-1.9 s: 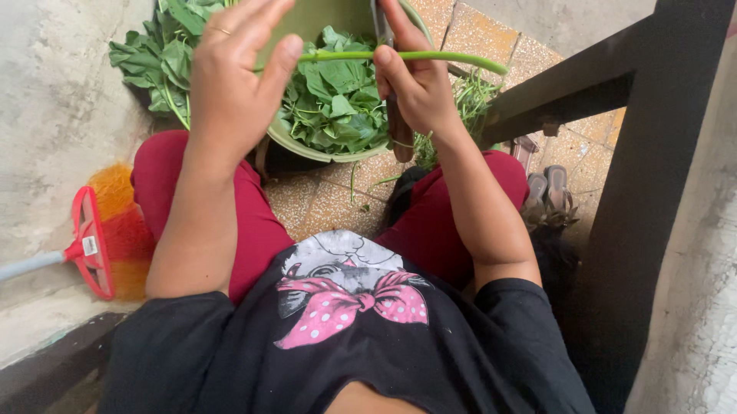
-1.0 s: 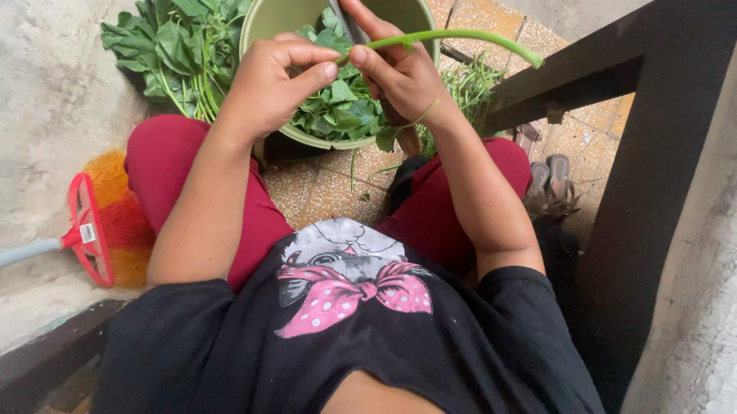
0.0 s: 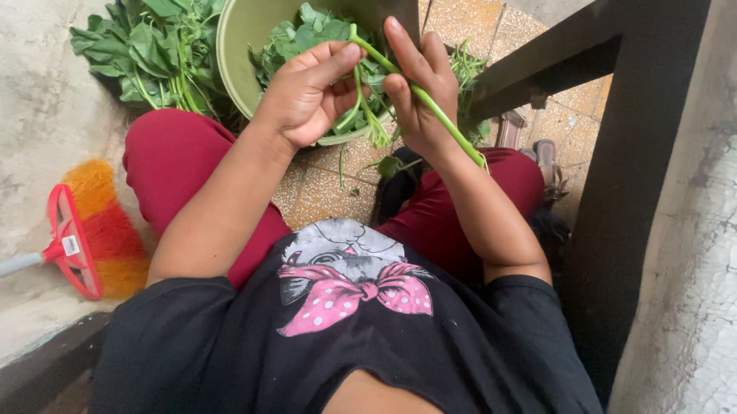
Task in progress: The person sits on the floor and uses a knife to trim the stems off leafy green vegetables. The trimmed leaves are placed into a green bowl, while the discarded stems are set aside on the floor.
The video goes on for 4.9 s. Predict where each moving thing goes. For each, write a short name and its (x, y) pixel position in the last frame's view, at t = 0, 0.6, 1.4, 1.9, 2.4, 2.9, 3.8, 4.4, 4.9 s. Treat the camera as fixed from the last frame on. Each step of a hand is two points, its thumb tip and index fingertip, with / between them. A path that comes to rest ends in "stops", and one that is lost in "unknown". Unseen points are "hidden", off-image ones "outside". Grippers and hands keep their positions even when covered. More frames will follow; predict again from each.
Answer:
knife with wooden handle: (404, 52) (462, 69) (523, 63) (390, 46) (380, 44) (360, 16) (309, 103) (388, 41) (381, 45)
bare green vegetable stem: (391, 69) (431, 84) (315, 65) (352, 56) (350, 62) (346, 114) (327, 54) (341, 90) (339, 109)
left hand: (346, 50)/(353, 51) (320, 11)/(322, 14) (306, 19)/(306, 8) (355, 65)/(356, 48) (349, 71)/(348, 52) (345, 85)/(356, 77) (311, 26)/(313, 19) (348, 80)/(350, 61) (350, 85)/(353, 73)
right hand: (385, 83)/(395, 27) (462, 101)/(461, 55) (503, 55)/(528, 14) (364, 49)/outside (355, 46)/outside (355, 57)/(358, 17) (348, 155)/(343, 126) (373, 54)/(382, 9) (367, 52)/(374, 20)

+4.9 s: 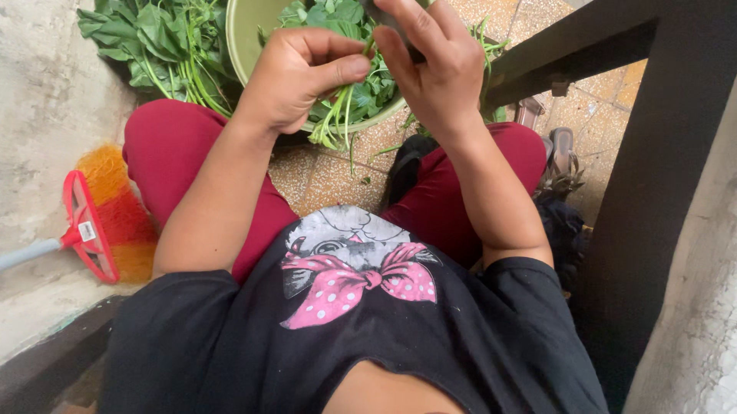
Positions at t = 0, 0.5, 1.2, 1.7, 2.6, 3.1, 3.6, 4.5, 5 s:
knife with wooden handle: (394, 21) (364, 46) (575, 57) (593, 66) (454, 41) (352, 37) outside outside outside
bare green vegetable stem: (348, 90) (341, 85) (330, 23) (313, 9) outside outside outside hidden hidden
leafy green vegetable stalk: hidden hidden hidden hidden hidden hidden hidden (123, 41) (154, 17)
left hand: (360, 65)/(364, 52) (335, 28)/(337, 28) outside outside outside (302, 16)/(302, 13) outside (122, 49)/(123, 51) outside/(133, 3)
right hand: (379, 29)/outside (378, 86)/(385, 51) (546, 43)/(566, 35) (568, 53)/(602, 45) (425, 45)/outside outside (325, 1)/outside outside outside

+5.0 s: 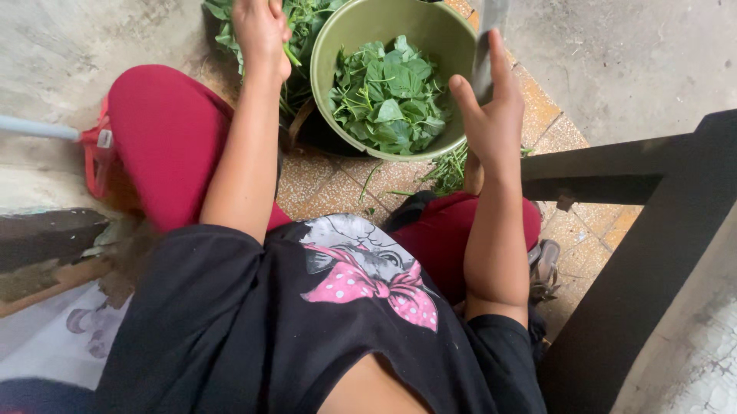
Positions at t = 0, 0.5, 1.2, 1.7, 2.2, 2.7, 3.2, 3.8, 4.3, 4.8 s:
knife with wooden handle: (486, 69) (448, 103) (483, 112) (476, 107) (455, 105) (433, 99) (430, 101) (424, 108) (440, 107) (448, 105)
leafy green vegetable stalk: (280, 23) (346, 50) (451, 48) (454, 40) (445, 25) (444, 28) (444, 38) (419, 31) (369, 90) (375, 88)
left hand: outside/(270, 6) (352, 29)/(358, 41) (411, 50)/(422, 46) (433, 39)/(439, 41) (421, 28)/(431, 17) (427, 39)/(434, 32) (424, 54)/(431, 50) (419, 18)/(418, 23) (408, 22)/(417, 37) (412, 41)/(418, 59)
right hand: (454, 81)/(496, 31) (460, 62)/(450, 31) (498, 66)/(487, 81) (504, 49)/(491, 63) (486, 46)/(475, 34) (448, 42)/(434, 45) (456, 43)/(432, 61) (424, 65)/(422, 61) (446, 55)/(443, 54) (476, 38)/(458, 57)

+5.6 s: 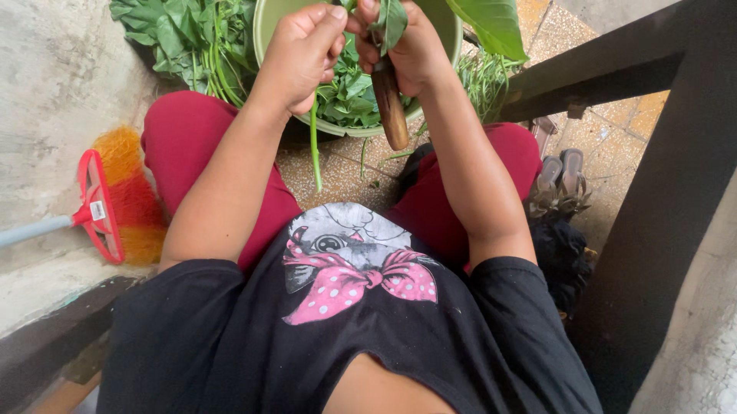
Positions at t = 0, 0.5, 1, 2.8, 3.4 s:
knife with wooden handle: (383, 69) (382, 72) (414, 74) (389, 92) (383, 94)
leafy green vegetable stalk: (320, 75) (315, 72) (305, 16) (333, 28) (425, 40)
left hand: (340, 14)/(352, 32) outside/(336, 21) (334, 1)/outside (350, 19)/(345, 12) (323, 6)/(305, 27)
right hand: (364, 0)/(366, 26) (376, 5)/(371, 22) (374, 25)/(379, 12) (379, 8)/(375, 50) (374, 17)/(363, 32)

